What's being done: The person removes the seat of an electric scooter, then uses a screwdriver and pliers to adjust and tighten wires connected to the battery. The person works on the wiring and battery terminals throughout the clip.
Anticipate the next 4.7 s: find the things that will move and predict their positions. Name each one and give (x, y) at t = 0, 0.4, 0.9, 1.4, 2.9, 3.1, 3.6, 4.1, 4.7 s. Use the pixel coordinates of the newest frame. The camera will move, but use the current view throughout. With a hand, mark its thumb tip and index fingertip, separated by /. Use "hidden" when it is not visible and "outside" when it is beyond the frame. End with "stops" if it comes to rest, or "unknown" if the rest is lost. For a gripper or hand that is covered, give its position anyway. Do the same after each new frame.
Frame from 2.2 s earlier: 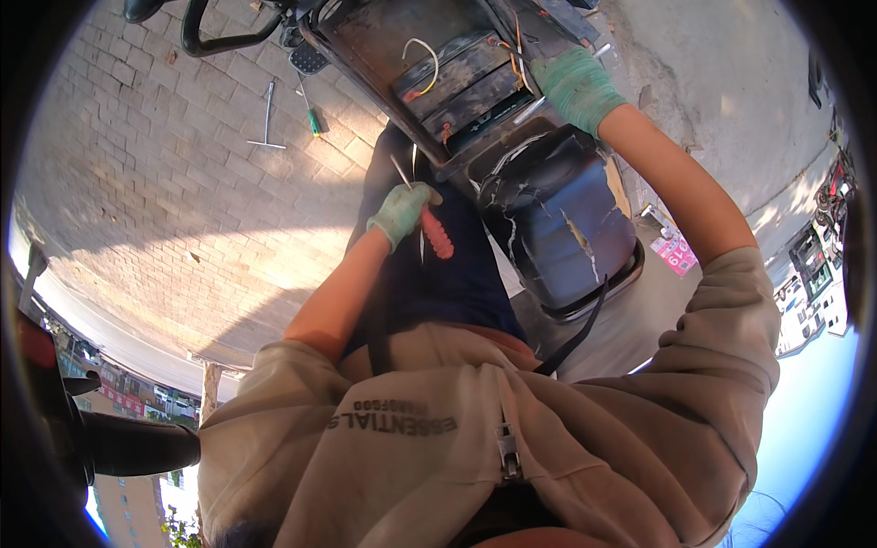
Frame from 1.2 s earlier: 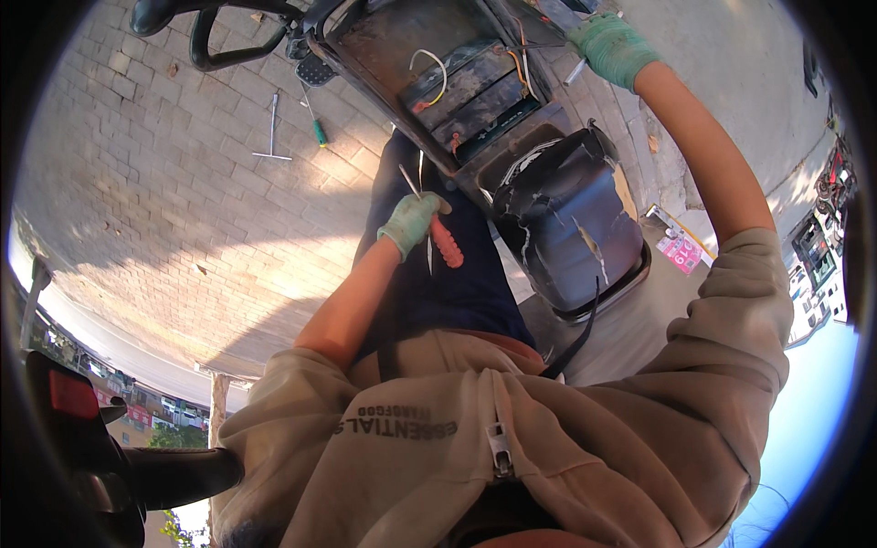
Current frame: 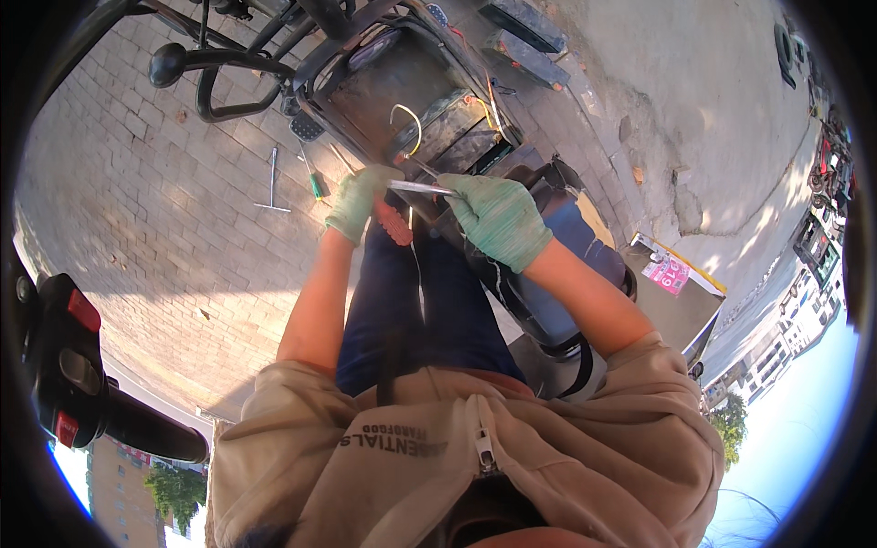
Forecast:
red-handled screwdriver: (380, 208) (365, 185) (396, 140) (404, 146) (396, 181) (384, 218) (417, 263) (411, 259) (420, 230)
long metal T-handle socket wrench: (404, 178) (380, 176) (401, 132) (415, 143) (400, 158) (386, 194) (419, 235) (413, 228) (447, 204)
left hand: (381, 173)/(397, 176) (372, 135)/(377, 160) (407, 118)/(406, 130) (416, 126)/(415, 135) (412, 151)/(406, 169) (398, 189)/(394, 206) (430, 241)/(429, 252) (425, 234)/(422, 245) (440, 219)/(437, 219)
right hand: (452, 197)/(444, 176) (407, 225)/(388, 192) (423, 119)/(433, 115) (429, 114)/(435, 110) (493, 99)/(485, 97) (495, 109)/(468, 101) (491, 120)/(473, 107) (502, 112)/(497, 106) (554, 137)/(556, 132)

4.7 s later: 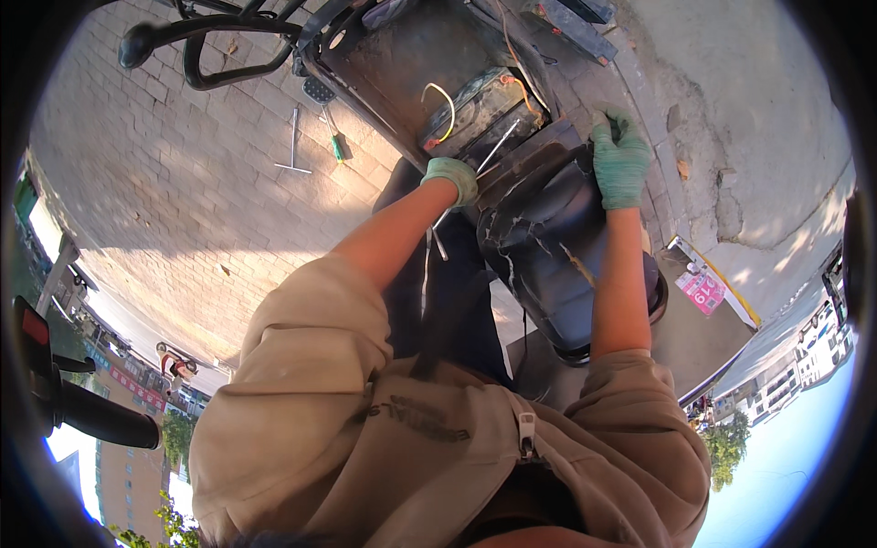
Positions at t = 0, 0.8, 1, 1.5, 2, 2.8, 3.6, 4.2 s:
red-handled screwdriver: (437, 204) (454, 167) (430, 178) (394, 272) (388, 261) (373, 264) stops
yellow-white battery jumper wire: (451, 105) (451, 105) (451, 105) (451, 124) (476, 134) (477, 135) (481, 114) (472, 103)
left hand: (462, 193)/(458, 192) (471, 163)/(461, 166) (454, 158)/(437, 178) (413, 248)/(403, 275) (407, 240)/(395, 265) (390, 246)/(380, 268) stops
right hand: (595, 115)/(598, 109) (590, 108)/(593, 103) (586, 108)/(586, 104) (451, 104)/(441, 94) (480, 150)/(481, 140) (488, 127)/(498, 121) (497, 67)/(503, 72) (497, 111)/(515, 108)

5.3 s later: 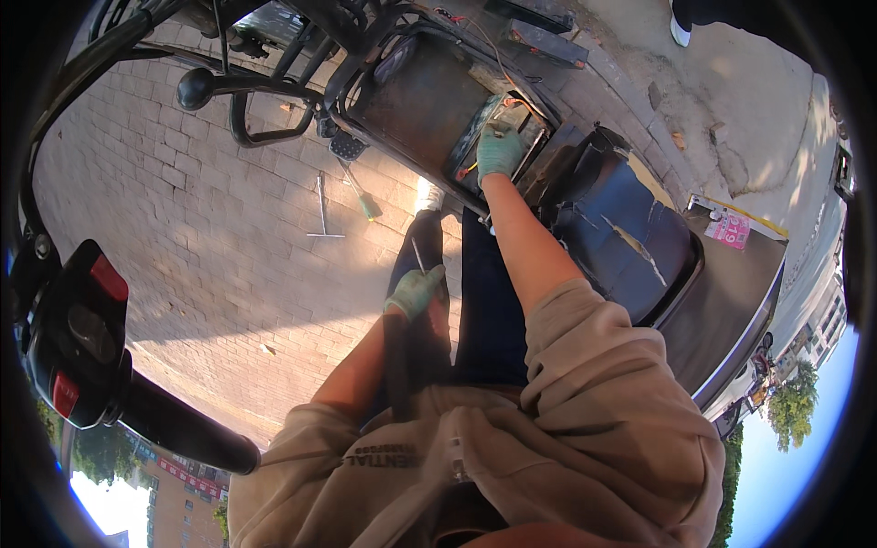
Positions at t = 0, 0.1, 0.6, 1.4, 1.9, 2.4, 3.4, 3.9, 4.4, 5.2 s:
red-handled screwdriver: (429, 290) (429, 287) (455, 308) (519, 424) (511, 446) (498, 476) (601, 459) (621, 436) (691, 414) (752, 348)
yellow-white battery jumper wire: (480, 153) (483, 158) (511, 201) hidden hidden hidden hidden hidden hidden hidden
left hand: (443, 268)/(437, 293) (443, 267)/(438, 290) (460, 266)/(463, 304) (535, 415)/(522, 412) (456, 439)/(474, 426) (451, 480)/(484, 463) (589, 459)/(597, 454) (657, 452)/(652, 450) (684, 420)/(687, 413) (750, 367)/(754, 356)
right hand: (491, 127)/(492, 122) (462, 142)/(464, 139) (504, 334)/(494, 315) (523, 442)/(532, 421) (508, 455)/(514, 441) (494, 484)/(501, 471) (596, 466)/(598, 457) (622, 440)/(621, 434) (688, 419)/(689, 412) (752, 354)/(751, 347)

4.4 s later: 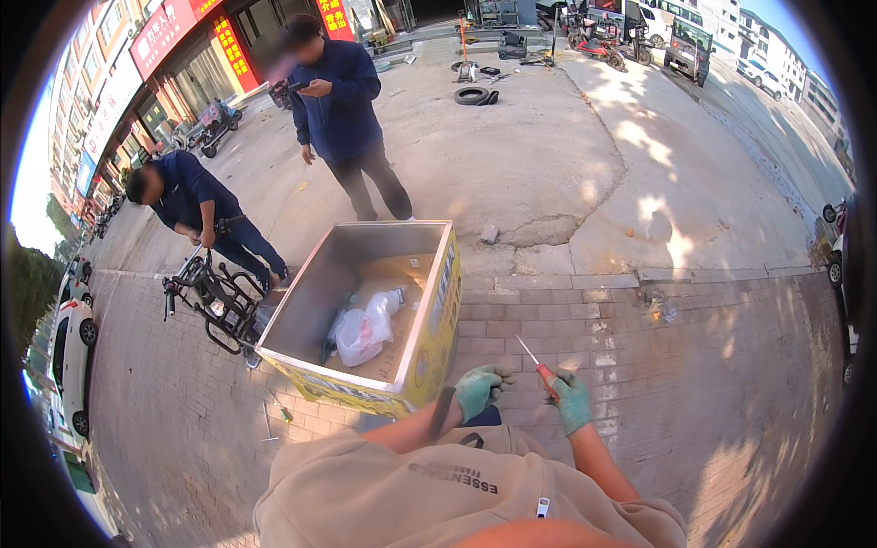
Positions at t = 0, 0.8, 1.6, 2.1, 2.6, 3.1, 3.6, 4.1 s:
red-handled screwdriver: (541, 370) (571, 246) (517, 176) (508, 159) (451, 146) (406, 139) (377, 144) (339, 157)
left hand: (500, 378)/(511, 371) (520, 250)/(520, 244) (498, 205)/(498, 203) (464, 172)/(468, 173) (453, 190)/(443, 183) (397, 164)/(398, 165) (382, 160)/(379, 161) (345, 167)/(346, 165)
right hand: (550, 377)/(549, 373) (579, 244)/(577, 247) (521, 169)/(520, 177) (508, 155)/(508, 160) (453, 140)/(453, 146) (405, 135)/(404, 141) (376, 139)/(378, 146) (337, 151)/(341, 158)

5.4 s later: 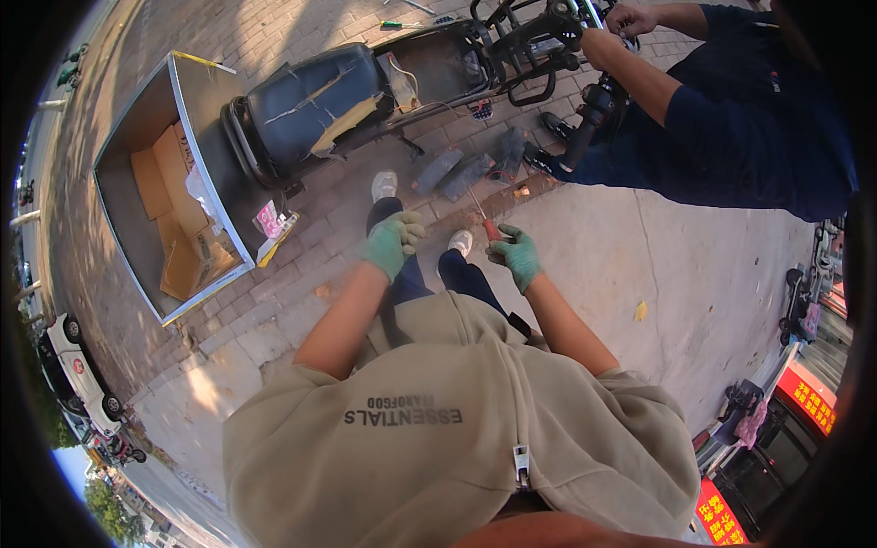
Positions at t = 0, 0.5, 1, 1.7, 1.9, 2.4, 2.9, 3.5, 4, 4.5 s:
red-handled screwdriver: (488, 225) (455, 189) (475, 217) (482, 222) (477, 232) (463, 215) (447, 223) (423, 209) (433, 212) (453, 170)
left hand: (406, 233)/(416, 217) (412, 154)/(421, 163) (397, 188)/(402, 195) (403, 204)/(403, 209) (401, 198)/(403, 204) (396, 193)/(399, 200) (405, 194)/(404, 204) (421, 200)/(429, 210) (443, 194)/(446, 208) (465, 152)/(464, 167)
right hand: (491, 243)/(497, 226) (448, 194)/(452, 197) (474, 209)/(471, 217) (482, 220)/(480, 219) (480, 218)/(478, 221) (458, 215)/(460, 215) (445, 225)/(444, 224) (430, 207)/(430, 203) (469, 191)/(477, 196) (461, 184)/(483, 198)

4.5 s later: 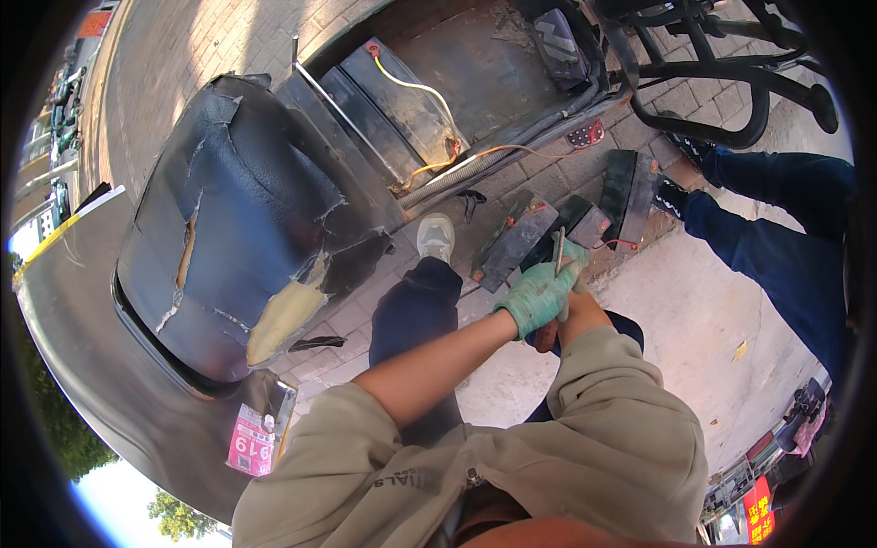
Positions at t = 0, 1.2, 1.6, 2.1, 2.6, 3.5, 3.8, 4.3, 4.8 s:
red-handled screwdriver: (552, 301) (510, 317) (473, 359) (467, 304) (464, 297) (491, 299) (470, 188) (377, 82) (358, 86)
dusty battery with teal top: (570, 233) (559, 280) (544, 295) (520, 260) (524, 254) (584, 304) (598, 202) (499, 82) (466, 86)
left hand: (576, 262)/(572, 286) (524, 289)/(525, 306) (479, 304)/(486, 333) (459, 245)/(474, 262) (460, 236)/(470, 265) (549, 245)/(507, 289) (563, 80)/(492, 152) outside/(404, 64) (397, 10)/(384, 64)
right hand: (550, 246)/(582, 260) (554, 289)/(582, 296) (548, 293)/(559, 294) (525, 246)/(526, 264) (576, 236)/(569, 247) (646, 352)/(618, 329) (682, 276)/(641, 241) (590, 106)/(564, 107) (550, 93)/(533, 99)

